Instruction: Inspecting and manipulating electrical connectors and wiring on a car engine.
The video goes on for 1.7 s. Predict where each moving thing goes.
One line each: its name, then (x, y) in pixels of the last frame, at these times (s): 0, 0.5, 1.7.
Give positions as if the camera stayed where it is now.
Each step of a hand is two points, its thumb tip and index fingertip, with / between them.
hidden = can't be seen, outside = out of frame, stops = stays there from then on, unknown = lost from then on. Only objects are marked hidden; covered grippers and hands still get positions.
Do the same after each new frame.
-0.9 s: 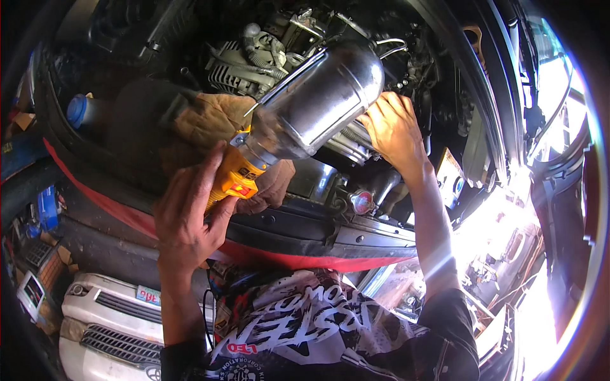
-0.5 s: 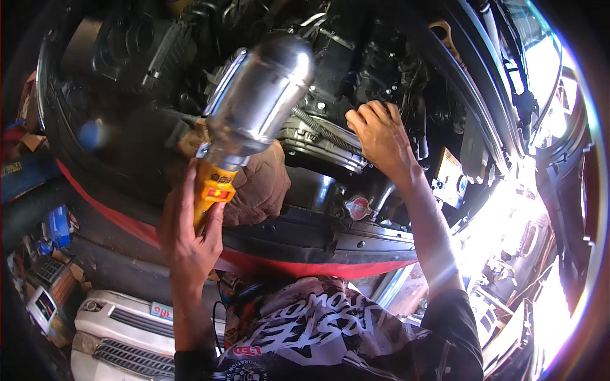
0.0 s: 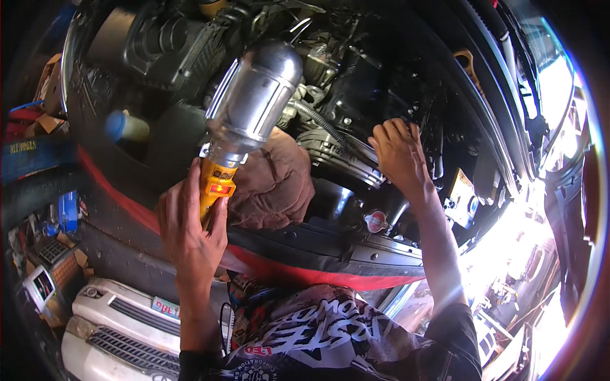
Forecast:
metal work lamp with yellow handle: (244, 120) (224, 113) (232, 113)
left hand: (219, 199)/(196, 163) (209, 184)/(182, 151) (210, 179)/(157, 140)
right hand: (372, 139)/(377, 137) (370, 137)/(373, 134) (419, 241)/(421, 244)

